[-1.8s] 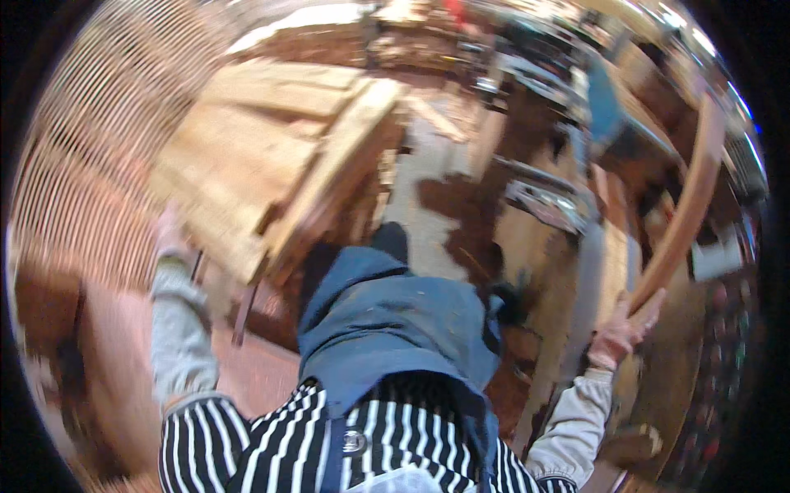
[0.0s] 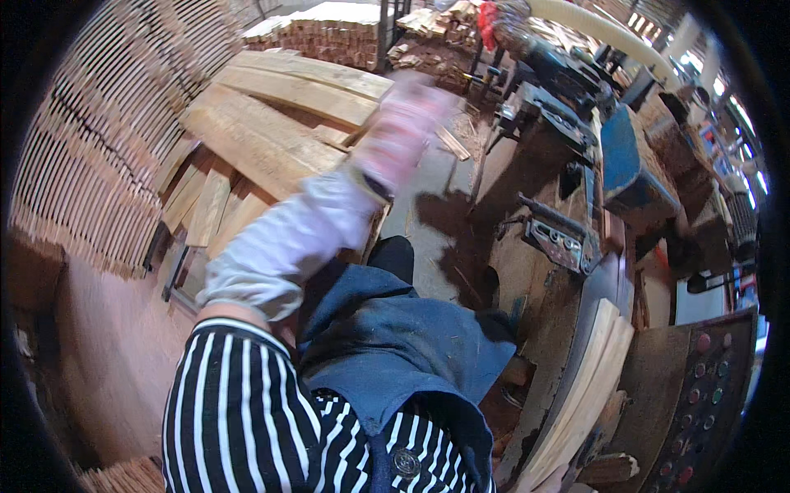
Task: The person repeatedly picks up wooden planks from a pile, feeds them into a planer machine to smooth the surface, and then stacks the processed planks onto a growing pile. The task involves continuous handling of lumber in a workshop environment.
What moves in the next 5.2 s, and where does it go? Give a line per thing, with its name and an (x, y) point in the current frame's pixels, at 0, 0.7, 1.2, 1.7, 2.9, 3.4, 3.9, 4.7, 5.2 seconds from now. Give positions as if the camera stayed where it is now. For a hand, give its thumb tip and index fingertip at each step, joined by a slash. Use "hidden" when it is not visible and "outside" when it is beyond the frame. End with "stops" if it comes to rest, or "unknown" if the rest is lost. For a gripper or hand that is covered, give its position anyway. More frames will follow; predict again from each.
pale wooden plank: (595, 394) (643, 236) (596, 338) (629, 279) hidden hidden hidden hidden hidden
pale wooden plank: (576, 382) (626, 276) hidden hidden hidden hidden hidden hidden hidden
pale wooden plank: (244, 148) (256, 140) (279, 126) (414, 135) (657, 250) (594, 365) (612, 260) hidden hidden
pale wooden plank: (272, 126) (272, 126) (272, 126) (385, 152) (605, 288) hidden hidden hidden hidden
pale wooden plank: (296, 95) (296, 95) (296, 95) (296, 95) (292, 94) (304, 76) (355, 68) (573, 418) (675, 247)
pale wooden plank: (311, 71) (311, 71) (311, 71) (311, 71) (311, 71) (316, 67) (354, 81) (565, 400) (616, 284)
pale wooden plank: hidden hidden hidden (199, 128) (199, 128) (199, 128) (199, 128) (246, 85) (240, 101)
left hand: (448, 135)/(443, 114) (233, 122)/(232, 121) (250, 101)/(253, 111) (394, 98)/(443, 78) (308, 77)/(304, 79) (303, 62)/(303, 71) (400, 83)/(402, 93) (221, 115)/(214, 102) (230, 136)/(218, 126)
right hand: (532, 469)/(562, 466) (604, 324)/(630, 310) (558, 425)/(579, 412) (514, 274)/(548, 214) (608, 329)/(639, 319) (539, 465)/(565, 457) (586, 308)/(607, 285) outside (613, 326)/(647, 326)

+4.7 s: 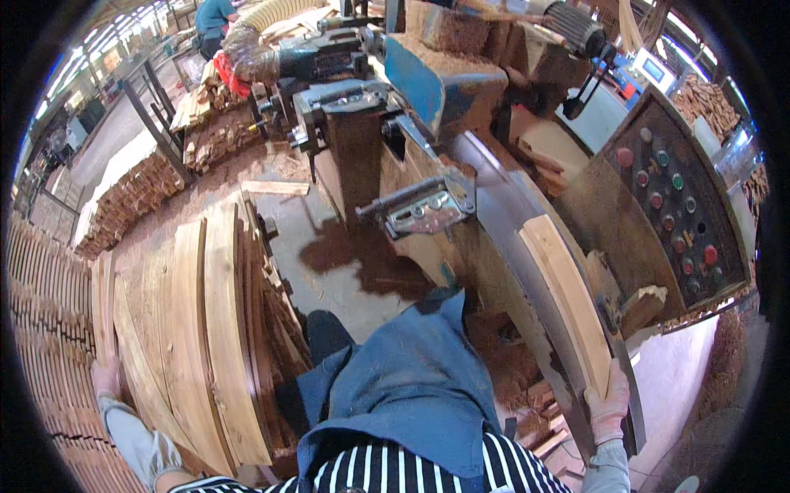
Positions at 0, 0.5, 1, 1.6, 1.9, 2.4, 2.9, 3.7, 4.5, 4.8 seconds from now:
pale wooden plank: (570, 299) (529, 106) (545, 268) (507, 183) hidden hidden hidden hidden hidden hidden
pale wooden plank: (551, 299) (503, 184) (472, 155) hidden hidden hidden hidden hidden hidden hidden
pale wooden plank: (101, 314) (109, 336) (87, 356) (277, 241) (465, 181) (598, 212) (474, 124) (499, 192) hidden hidden
pale wooden plank: (111, 308) (123, 326) (84, 366) (242, 224) (437, 188) (542, 248) (475, 164) hidden hidden hidden
pale wooden plank: (136, 351) (136, 351) (136, 351) (136, 351) (136, 351) (132, 339) (145, 357) (213, 401) (565, 259) (549, 122)
pale wooden plank: hidden hidden hidden hidden hidden hidden hidden (218, 339) (538, 281) (511, 201)
pale wooden plank: (225, 333) (225, 333) (225, 333) (225, 333) (225, 333) (225, 333) (225, 333) (225, 333) (225, 333) (218, 311)
left hand: (110, 349)/(96, 343) (130, 363)/(116, 361) (72, 352)/(83, 336) (262, 213)/(280, 212) (494, 215)/(464, 195) (138, 313)/(104, 319) (155, 335)/(124, 328) (201, 287)/(186, 266) (295, 282)/(255, 233) (235, 329)/(205, 293)
right hand: (589, 393)/(616, 360) (532, 216)/(560, 188) (571, 361)/(590, 329) (504, 228)/(508, 197) (522, 324)/(537, 265) (580, 331)/(609, 310) (524, 223)/(542, 190) (533, 229)/(536, 203) (586, 356)/(602, 330) (550, 238)/(575, 219)

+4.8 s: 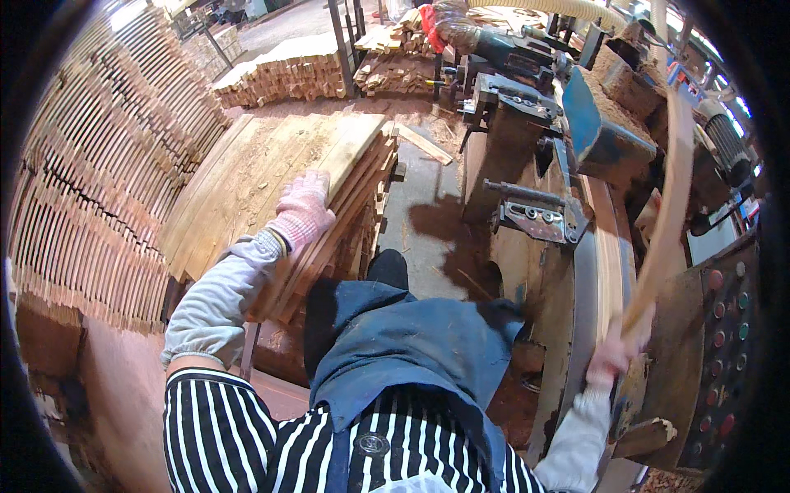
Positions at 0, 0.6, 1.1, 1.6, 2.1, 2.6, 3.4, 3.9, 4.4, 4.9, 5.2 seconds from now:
pale wooden plank: (670, 210) (602, 323) (606, 249) hidden hidden hidden hidden hidden hidden hidden hidden
pale wooden plank: (606, 259) (595, 194) hidden hidden hidden hidden hidden hidden hidden hidden hidden
pale wooden plank: (323, 185) (295, 182) (343, 181) (586, 233) (660, 275) (644, 187) (608, 262) hidden hidden hidden hidden
pale wooden plank: hidden (294, 189) (315, 191) (573, 251) (605, 283) (602, 226) hidden hidden hidden hidden hidden
pale wooden plank: hidden hidden hidden (184, 178) (198, 173) (191, 171) (253, 149) (605, 307) (676, 275) (616, 242) (600, 336)
pale wooden plank: hidden hidden hidden (204, 178) (204, 178) (204, 178) (276, 155) (582, 310) (619, 268) (613, 197) (613, 197)
pale wooden plank: hidden hidden hidden hidden hidden hidden hidden (220, 209) (248, 184) (249, 174) (248, 191)
left hand: (324, 212)/(320, 172) (291, 203)/(278, 157) (338, 142)/(342, 145) (581, 207)/(567, 173) (211, 156)/(194, 161) (197, 164)/(191, 175) (263, 157)/(260, 136) (571, 225)/(589, 209) (230, 179)/(228, 183) (234, 177)/(233, 184) (247, 189)/(241, 194)
right hand: (619, 316)/(648, 314) (570, 427)/(603, 410) (602, 307)/(619, 288) (553, 372)/(598, 335) (608, 377)/(635, 359) (618, 298)/(644, 284) (602, 285)/(616, 263) (565, 406)/(610, 373) (607, 369)/(649, 361) (582, 343)/(622, 326) (570, 432)/(600, 415)

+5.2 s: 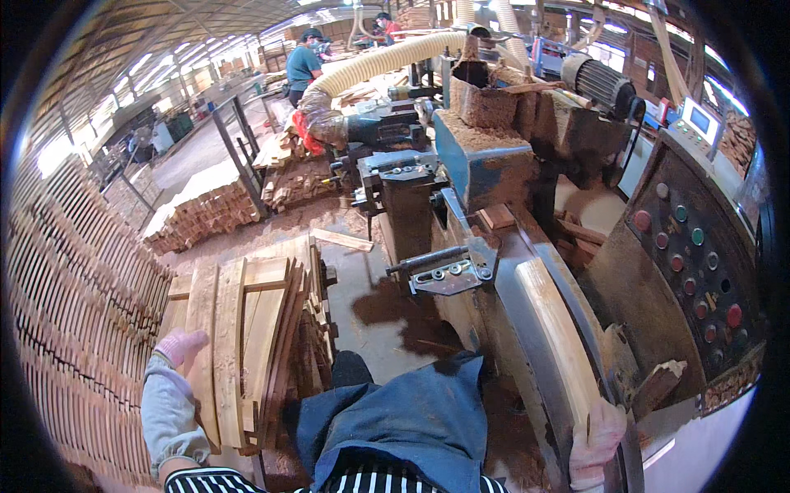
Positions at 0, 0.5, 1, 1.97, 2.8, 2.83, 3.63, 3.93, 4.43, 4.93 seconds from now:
pale wooden plank: (559, 339) (527, 255) hidden hidden hidden hidden hidden hidden hidden hidden
pale wooden plank: (200, 339) (311, 292) (573, 354) (544, 296) (494, 247) (494, 247) hidden hidden hidden hidden
pale wooden plank: (212, 345) (310, 300) (561, 356) hidden hidden hidden hidden hidden hidden hidden
short wooden plank: hidden (177, 405) (177, 405) (213, 271) (321, 266) (335, 270) (588, 215) (490, 206) (564, 344) (494, 250)
short wooden plank: (262, 274) (262, 274) (262, 274) (237, 276) (358, 272) (368, 277) (532, 277) (502, 235) (491, 221) hidden
short wooden plank: hidden hidden hidden hidden (163, 399) (163, 399) (197, 418) (213, 414) hidden hidden
pale wooden plank: hidden hidden hidden hidden hidden hidden (264, 337) (264, 337) (259, 335) (304, 318)
left hand: (199, 337)/(196, 342) (298, 251)/(304, 253) (464, 303)/(449, 272) (209, 296)/(206, 263) (360, 284)/(388, 247) (381, 289)/(411, 252) (193, 366)/(157, 365) (197, 374)/(173, 369) (280, 345)/(257, 304) (315, 334)/(343, 299)
right hand: (579, 429)/(598, 401) (498, 301)/(510, 265) (583, 446)/(612, 406) (578, 420)/(598, 391) (469, 336)/(480, 275) (472, 347)/(484, 282) (575, 335)/(608, 308) (536, 289)/(554, 256) (583, 430)/(596, 404) (498, 301)/(507, 263)

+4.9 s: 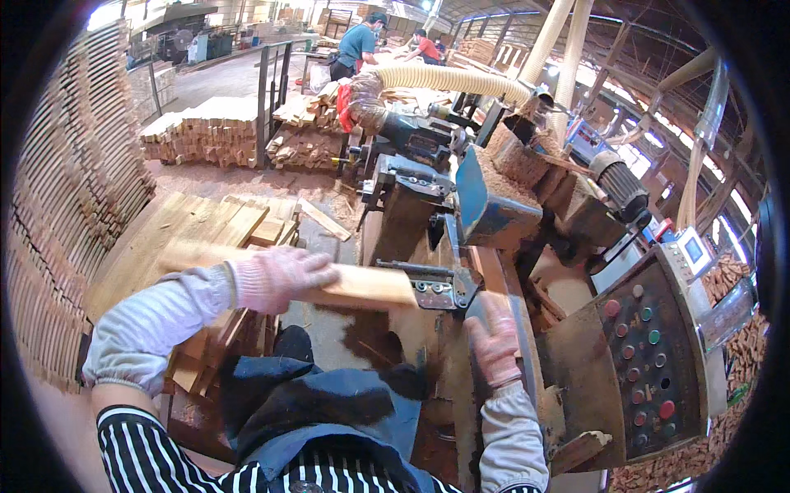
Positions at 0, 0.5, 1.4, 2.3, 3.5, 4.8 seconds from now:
pale wooden plank: (296, 277) (510, 386) (500, 294) (499, 293) hidden hidden
pale wooden plank: hidden (223, 261) (193, 242) (312, 253) (521, 241) hidden
pale wooden plank: hidden (128, 250) (128, 250) (128, 250) (144, 221) (485, 312)
pale wooden plank: hidden hidden hidden hidden (154, 267) (467, 315)
left hand: (292, 298)/(334, 275) (457, 321)/(498, 301) (187, 264)/(186, 233) (339, 278)/(363, 264) (143, 227)/(138, 240) (473, 305)/(469, 303)
right hand: (468, 330)/(487, 301) (493, 482)/(534, 457) (499, 388)/(526, 363) (440, 340)/(460, 293) (507, 339)/(539, 319) (465, 424)/(504, 386)

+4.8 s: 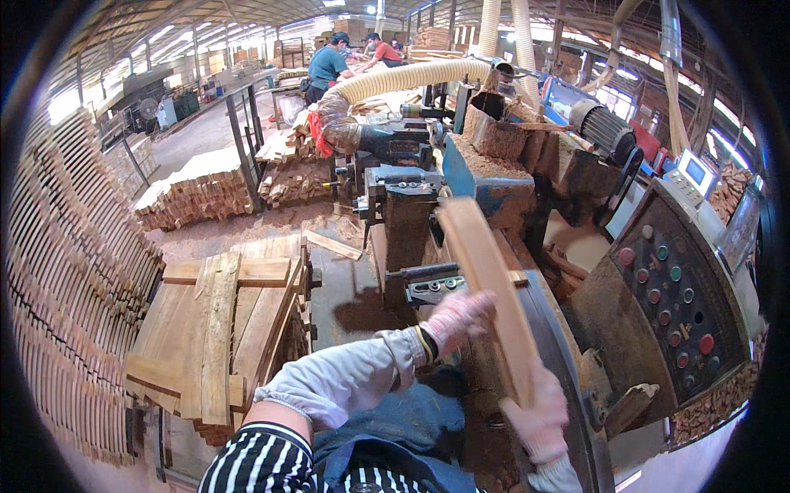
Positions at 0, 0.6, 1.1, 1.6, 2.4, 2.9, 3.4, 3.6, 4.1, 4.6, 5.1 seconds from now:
pale wooden plank: (496, 296) (553, 246) (515, 301) (522, 300) (488, 241) hidden hidden hidden hidden hidden hidden
pale wooden plank: (484, 302) (511, 286) hidden hidden hidden hidden hidden hidden hidden hidden hidden
pale wooden plank: (195, 335) (195, 320) (210, 334) (247, 325) (559, 383) (522, 203) (537, 350) (557, 378) (496, 268) hidden hidden
pale wooden plank: (219, 335) (219, 335) (219, 335) (248, 345) (533, 378) (503, 269) (488, 248) hidden hidden hidden hidden
short wooden plank: (170, 378) (170, 378) (170, 378) (170, 378) (170, 378) (183, 389) (209, 284) (229, 269) (239, 298) (509, 351) (553, 237)
short wooden plank: (241, 271) (241, 271) (241, 271) (241, 271) (241, 271) (241, 271) (241, 271) (241, 273) (272, 311) (562, 351) (530, 303)
left hand: (484, 291)/(481, 290) (204, 314)/(183, 311) (201, 308)/(202, 311) (237, 286)/(245, 290) (357, 299)/(357, 275) (175, 401)/(177, 368) (199, 303)/(202, 268) (220, 290)/(229, 254) (289, 309)/(312, 279) (494, 338)/(516, 316) (280, 343)/(256, 306)
right hand: (505, 409)/(535, 363) (545, 353)/(575, 323) (535, 399)/(558, 367) (536, 363)/(542, 350) (553, 465)/(583, 439) (525, 305)/(552, 278) (555, 438)/(574, 409) (568, 453)/(574, 443) (495, 308)/(498, 282) (543, 445)/(575, 408) (563, 337)/(588, 316)

